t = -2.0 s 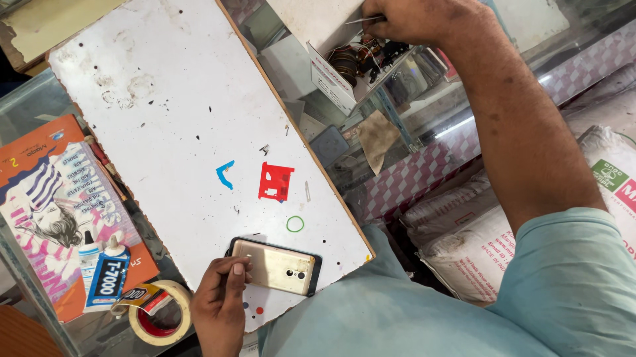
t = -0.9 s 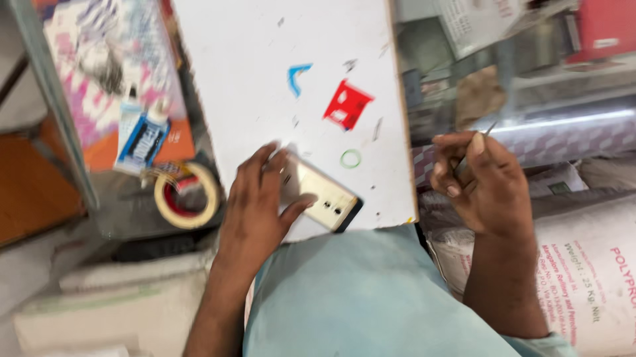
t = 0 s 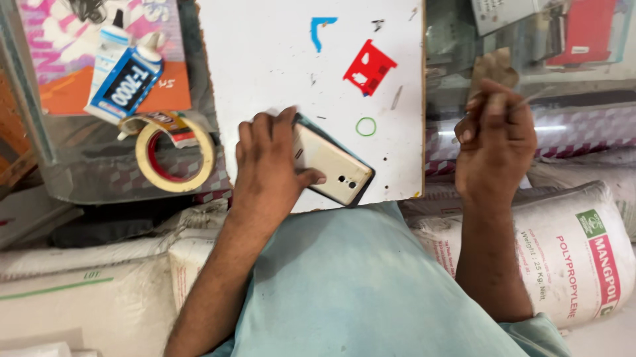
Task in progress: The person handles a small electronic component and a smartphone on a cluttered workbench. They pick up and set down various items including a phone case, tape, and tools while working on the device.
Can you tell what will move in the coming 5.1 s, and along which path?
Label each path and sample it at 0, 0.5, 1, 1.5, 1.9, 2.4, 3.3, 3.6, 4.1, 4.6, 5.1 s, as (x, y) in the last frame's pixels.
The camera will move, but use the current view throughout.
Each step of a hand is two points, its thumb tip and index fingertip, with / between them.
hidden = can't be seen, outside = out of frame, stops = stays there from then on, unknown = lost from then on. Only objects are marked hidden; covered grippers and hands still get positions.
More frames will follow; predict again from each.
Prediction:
gold smartphone with black panel: (328, 164) (332, 161) (334, 164) (337, 163) (337, 167) (338, 170) (312, 175) (307, 172) (312, 172) (313, 165) (314, 166)
metal tweezers: hidden hidden hidden (421, 140) (415, 148) (385, 155) (450, 126) (463, 126) hidden hidden hidden
small thin metal component: (396, 97) (396, 97) (406, 94) (416, 91) (401, 115) stops
left hand: (324, 180)/(290, 109) (328, 171)/(289, 114) (327, 151)/(294, 104) (336, 141)/(312, 101) (316, 156)/(310, 124) (316, 208)/(316, 134) (296, 210)/(284, 155) (293, 210)/(269, 156) (301, 207)/(285, 146) stops
right hand: (480, 107)/(480, 91) (395, 100)/(434, 73) (422, 95)/(435, 90) (412, 135)/(412, 107) (406, 144)/(406, 119) (376, 147)/(378, 135) (469, 123)/(434, 99) (464, 127)/(457, 110) outside (574, 7)/outside (566, 24)/(590, 2)

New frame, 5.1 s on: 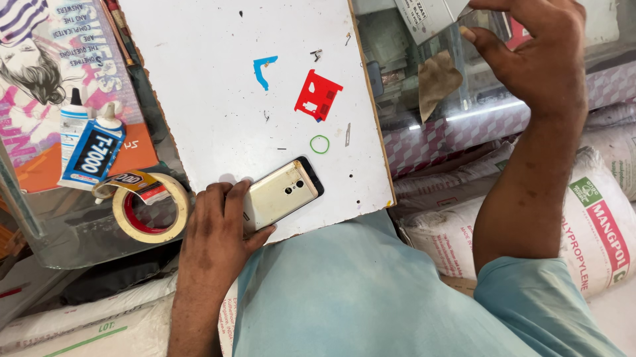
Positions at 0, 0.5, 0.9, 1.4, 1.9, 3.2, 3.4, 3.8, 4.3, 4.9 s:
gold smartphone with black panel: (278, 194) (281, 194) (279, 194) (277, 195) (265, 204) (266, 201) (270, 198) (279, 195) (291, 187) (274, 198)
metal tweezers: hidden hidden (364, 147) (369, 142) (365, 134) (360, 139) (363, 137) (371, 134) (377, 129) (373, 126)
small thin metal component: (348, 135) (348, 135) (348, 135) (345, 132) (345, 130) (338, 131) (343, 128) (358, 128) (368, 123) (369, 120)
left hand: (271, 233)/(242, 182) (273, 230)/(246, 181) (272, 232)/(244, 184) (272, 233)/(245, 185) (269, 233)/(242, 186) (271, 232)/(246, 184) (270, 233)/(247, 182) (269, 233)/(251, 180) (273, 227)/(259, 165) (323, 173)/(318, 135)
right hand: (475, 30)/(489, 9) (365, 147)/(368, 125) (353, 146)/(354, 126) (357, 141)/(358, 130) (364, 139)/(364, 136) (355, 144)/(354, 134) (359, 140)/(358, 131) (371, 134)/(378, 126) (374, 136)/(377, 131) (375, 142)/(377, 129)

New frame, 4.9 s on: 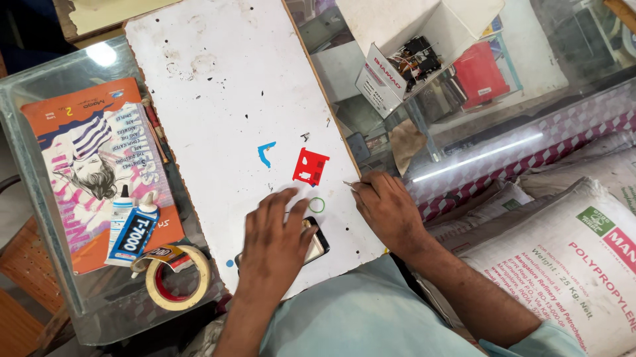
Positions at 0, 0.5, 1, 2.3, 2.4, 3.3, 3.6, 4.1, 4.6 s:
metal tweezers: (354, 186) (357, 192) (352, 191) (352, 198) (353, 199) (344, 207) (345, 205) hidden hidden
small thin metal component: (347, 182) (343, 189) (346, 190) (342, 198) (343, 198) (336, 213) (339, 207) hidden hidden
left hand: (314, 233)/(304, 201) (330, 194)/(333, 189) (333, 193)/(330, 198) (331, 196)/(327, 201) (333, 199)/(328, 201) (330, 220)/(325, 213) (328, 216)/(328, 214) (328, 207)/(326, 209) (324, 216)/(321, 216)
right hand: (358, 200)/(357, 189) (359, 193)/(357, 186) (361, 199)/(355, 191) (353, 207)/(353, 194) (352, 208)/(352, 194) (348, 215)/(351, 206) (346, 213)/(351, 206) (354, 216)/(348, 207) (351, 225)/(345, 215)

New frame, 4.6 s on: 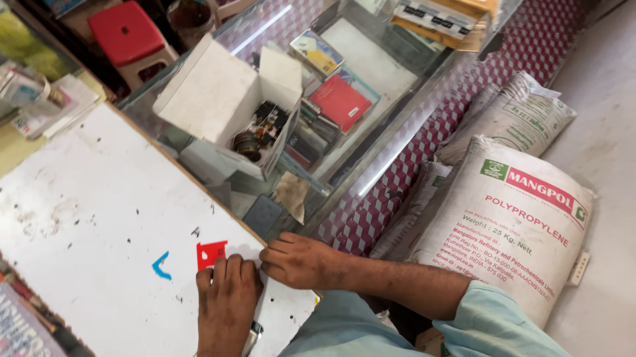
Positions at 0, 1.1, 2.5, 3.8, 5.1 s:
gold smartphone with black panel: hidden hidden hidden (241, 326) (242, 340)
left hand: (252, 276)/(249, 277) (253, 279)/(252, 279) (261, 279)/(256, 278) (225, 327)/(216, 322) (213, 339)/(202, 334)
right hand: (277, 273)/(269, 266) (277, 279)/(271, 274) (278, 274)/(278, 267) (261, 114)/(265, 111) (273, 123)/(265, 120)

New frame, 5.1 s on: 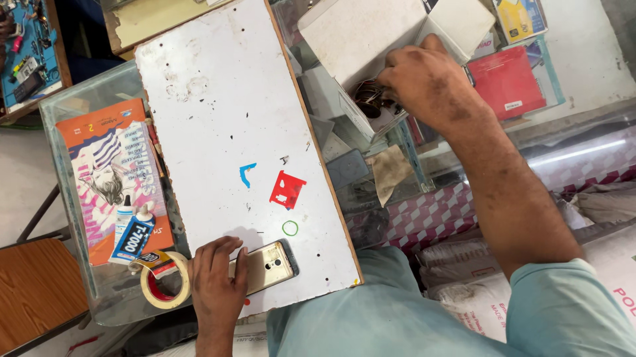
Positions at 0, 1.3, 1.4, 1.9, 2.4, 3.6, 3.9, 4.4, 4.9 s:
left hand: (244, 251)/(238, 243) (246, 254)/(240, 247) (247, 255)/(241, 247) (247, 256)/(241, 248) (246, 255)/(240, 249) (270, 269)/(256, 248) (277, 277)/(262, 246) (265, 299)/(245, 255) (265, 295)/(246, 257)
right hand: (393, 91)/(387, 84) (388, 99)/(390, 95) (392, 97)/(394, 94) (390, 97)/(391, 98) (391, 99)/(392, 95) (429, 147)/(427, 135) (343, 236)/(341, 214) (285, 291)/(276, 247) (284, 286)/(280, 239)

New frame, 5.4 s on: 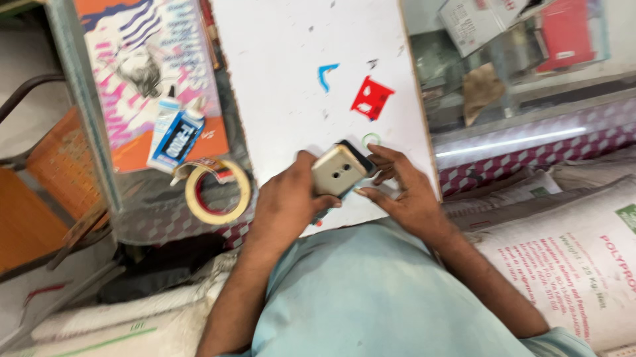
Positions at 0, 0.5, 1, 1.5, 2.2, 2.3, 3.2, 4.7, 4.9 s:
gold smartphone with black panel: (336, 175) (406, 131) (457, 102) (429, 105) (388, 120) (382, 125) (332, 178) (318, 163) (317, 165)
red plastic film piece: (372, 98) (372, 98) (371, 92) (359, 125) (324, 154) stops
masking tape roll: (218, 192) (218, 192) (218, 192) (218, 192) (202, 197) (203, 197) (197, 200) stops
blue and white T-7000 glue tube: (177, 140) (177, 140) (177, 140) (177, 140) (177, 140) (177, 140) (155, 141) (169, 127) (179, 128)
left hand: (338, 204)/(312, 167) (346, 148)/(348, 118) (368, 101)/(355, 91) (369, 131)/(352, 98) (207, 207)/(165, 189) (210, 214)/(151, 193) (173, 165)/(172, 164) (183, 152)/(134, 109) (184, 147)/(154, 121)
right hand: (361, 194)/(370, 146) (404, 147)/(404, 122) (452, 114)/(453, 95) (426, 118)/(427, 98) (388, 134)/(383, 116) (382, 139)/(377, 121) (329, 188)/(330, 162) (313, 172)/(315, 152) (312, 173)/(315, 155)

